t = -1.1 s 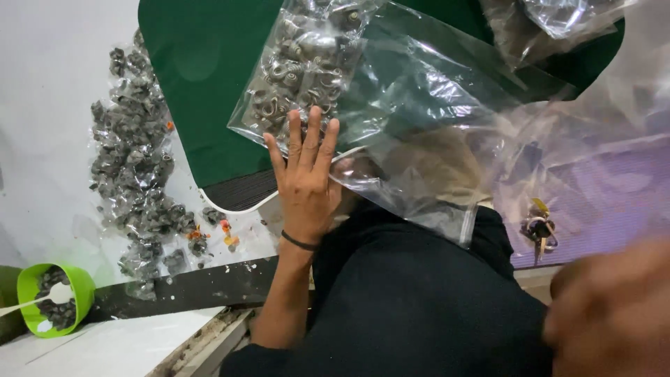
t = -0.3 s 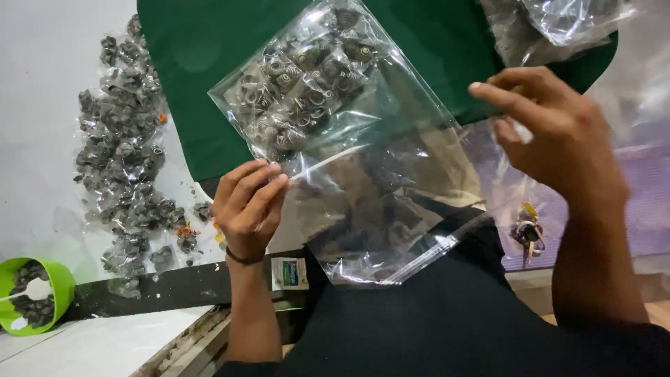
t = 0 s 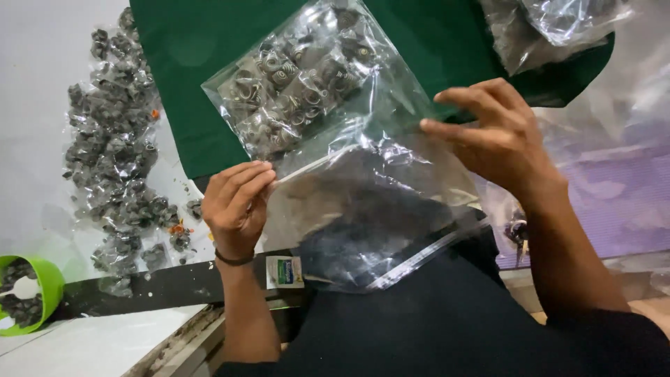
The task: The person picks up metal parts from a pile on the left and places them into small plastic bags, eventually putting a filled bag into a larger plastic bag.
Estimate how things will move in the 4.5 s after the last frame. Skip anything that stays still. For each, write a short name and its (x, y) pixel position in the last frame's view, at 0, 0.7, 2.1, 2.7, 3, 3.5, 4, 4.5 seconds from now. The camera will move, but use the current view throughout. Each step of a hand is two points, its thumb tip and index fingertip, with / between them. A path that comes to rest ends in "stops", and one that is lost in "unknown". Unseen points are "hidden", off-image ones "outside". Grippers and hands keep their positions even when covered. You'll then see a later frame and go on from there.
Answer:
large clear plastic bag of packed metal parts: (330, 120) (314, 130) (311, 134) (309, 107) (306, 103) (314, 107) (316, 113) (320, 112)
left hand: (276, 176)/(272, 173) (246, 181)/(243, 174) (242, 150)/(222, 137) (239, 110)/(222, 110) (236, 95)/(200, 85) (246, 104)/(221, 88) (234, 100)/(222, 101) (241, 95)/(238, 93)
right hand: (439, 122)/(424, 121) (396, 131)/(387, 127) (378, 104)/(381, 85) (360, 54)/(374, 57) (357, 49)/(373, 45) (364, 54)/(383, 50) (366, 57)/(372, 58) (360, 48)/(363, 40)

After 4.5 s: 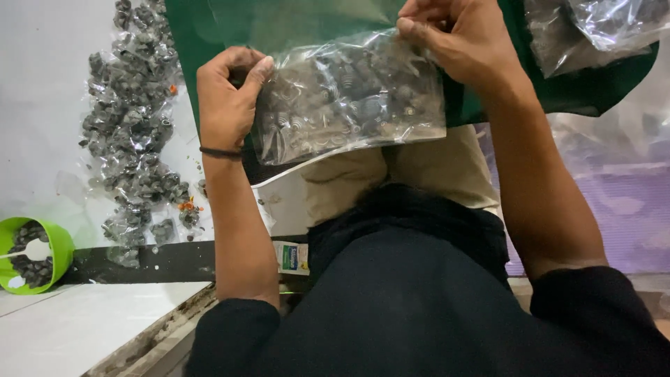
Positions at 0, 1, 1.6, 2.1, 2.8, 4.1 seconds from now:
large clear plastic bag of packed metal parts: (348, 92) (343, 51) (353, 125) (352, 111) (350, 100) (379, 116)
left hand: (269, 67)/(266, 64) (242, 61)/(214, 49) (285, 164)/(284, 161) (267, 127)/(266, 139) (273, 116)/(264, 120) (281, 102)/(262, 80)

